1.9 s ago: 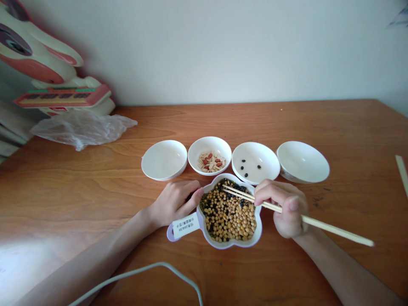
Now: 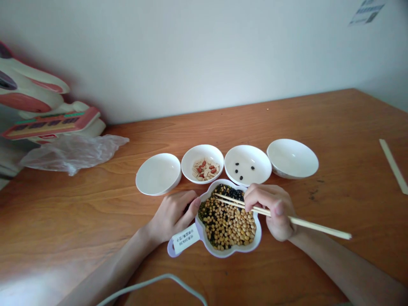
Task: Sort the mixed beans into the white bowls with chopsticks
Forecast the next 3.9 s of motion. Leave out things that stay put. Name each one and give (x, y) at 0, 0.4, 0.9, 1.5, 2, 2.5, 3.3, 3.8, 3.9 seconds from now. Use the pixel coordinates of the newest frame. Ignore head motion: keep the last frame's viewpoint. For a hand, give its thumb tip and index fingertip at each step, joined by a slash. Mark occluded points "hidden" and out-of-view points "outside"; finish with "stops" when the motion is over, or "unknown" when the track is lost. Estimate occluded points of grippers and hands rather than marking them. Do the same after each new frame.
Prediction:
pair of wooden chopsticks: (280, 217) (283, 217) (277, 214) (288, 213) (294, 216) (311, 195) (278, 215) (285, 215) (279, 214)
black bean: hidden hidden hidden hidden hidden (231, 173) (246, 171) stops
right hand: (277, 208)/(250, 216) (280, 206)/(251, 218) (274, 200)/(248, 216) (285, 198)/(255, 213) (293, 201)/(257, 217) (330, 169)/(276, 190) (260, 202)/(248, 210) (278, 204)/(252, 212) (266, 202)/(249, 211)

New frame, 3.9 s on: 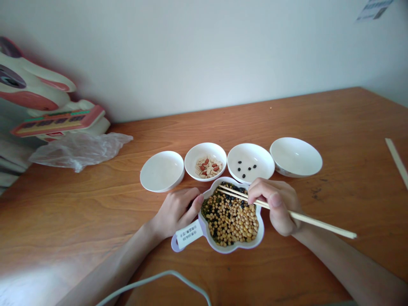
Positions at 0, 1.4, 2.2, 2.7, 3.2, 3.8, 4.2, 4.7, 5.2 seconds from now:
pair of wooden chopsticks: (282, 211) (281, 212) (309, 213) (279, 215) (279, 212) (309, 215) (313, 206) (299, 215) (289, 215)
black bean: hidden hidden hidden hidden hidden (227, 180) (235, 167) (248, 177) (248, 177)
right hand: (270, 198)/(252, 208) (258, 197)/(247, 206) (293, 192)/(263, 202) (262, 205)/(247, 210) (260, 199)/(247, 207) (309, 200)/(264, 204) (315, 185)/(271, 193) (290, 198)/(258, 205) (274, 205)/(253, 208)

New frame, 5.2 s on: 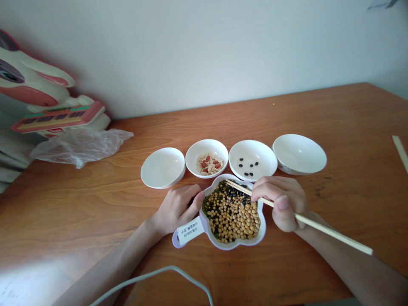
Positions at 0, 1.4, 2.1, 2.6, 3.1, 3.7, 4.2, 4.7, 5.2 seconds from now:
pair of wooden chopsticks: (293, 213) (318, 216) (310, 205) (314, 208) (318, 200) (307, 204) (306, 217) (311, 216) (315, 217)
right hand: (277, 202)/(255, 205) (330, 208)/(272, 203) (298, 192)/(265, 205) (303, 192)/(266, 207) (317, 181)/(271, 203) (297, 189)/(264, 205) (293, 217)/(259, 211) (299, 212)/(264, 210) (310, 210)/(267, 213)

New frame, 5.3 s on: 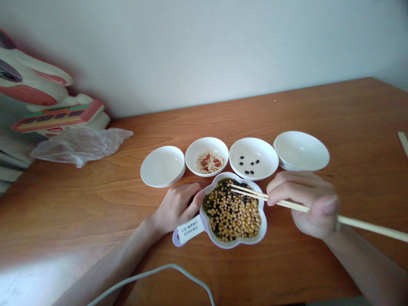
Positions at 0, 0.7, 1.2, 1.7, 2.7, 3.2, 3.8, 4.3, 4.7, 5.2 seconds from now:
pair of wooden chopsticks: (320, 214) (331, 181) (309, 201) (299, 201) (300, 207) (301, 207) (313, 209) (289, 210) (290, 209) (298, 209)
right hand: (334, 208)/(271, 211) (381, 154)/(295, 175) (311, 181)/(265, 203) (290, 183)/(258, 202) (291, 190)/(257, 206) (290, 189)/(257, 206) (311, 193)/(264, 207) (284, 199)/(251, 206) (276, 197)/(251, 207) (287, 193)/(257, 205)

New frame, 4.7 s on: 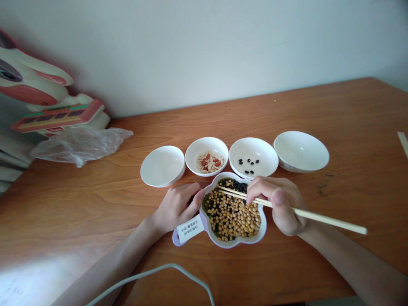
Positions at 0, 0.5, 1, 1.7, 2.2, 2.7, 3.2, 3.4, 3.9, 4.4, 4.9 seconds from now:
pair of wooden chopsticks: (288, 209) (296, 208) (297, 209) (298, 210) (321, 203) (317, 212) (285, 215) (287, 215) (290, 216) (290, 215) (315, 217)
right hand: (274, 197)/(250, 207) (285, 193)/(256, 205) (290, 197)/(256, 206) (287, 193)/(255, 209) (353, 200)/(276, 193) (328, 205)/(269, 198) (268, 207)/(249, 208) (272, 206)/(249, 209) (282, 209)/(252, 210) (277, 207)/(251, 212) (333, 218)/(267, 209)

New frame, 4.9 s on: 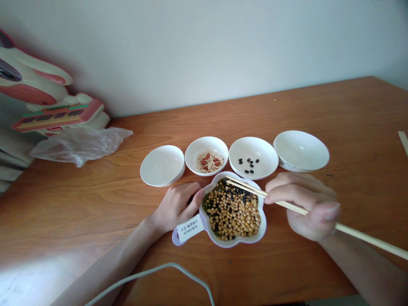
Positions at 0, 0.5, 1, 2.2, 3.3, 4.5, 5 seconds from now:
pair of wooden chopsticks: (316, 217) (326, 193) (316, 216) (308, 216) (306, 213) (315, 205) (318, 199)
right hand: (334, 217)/(268, 208) (318, 168)/(275, 177) (328, 213)/(268, 203) (304, 205)/(260, 208) (295, 202)/(263, 206) (297, 193)/(266, 201) (311, 188)/(272, 200)

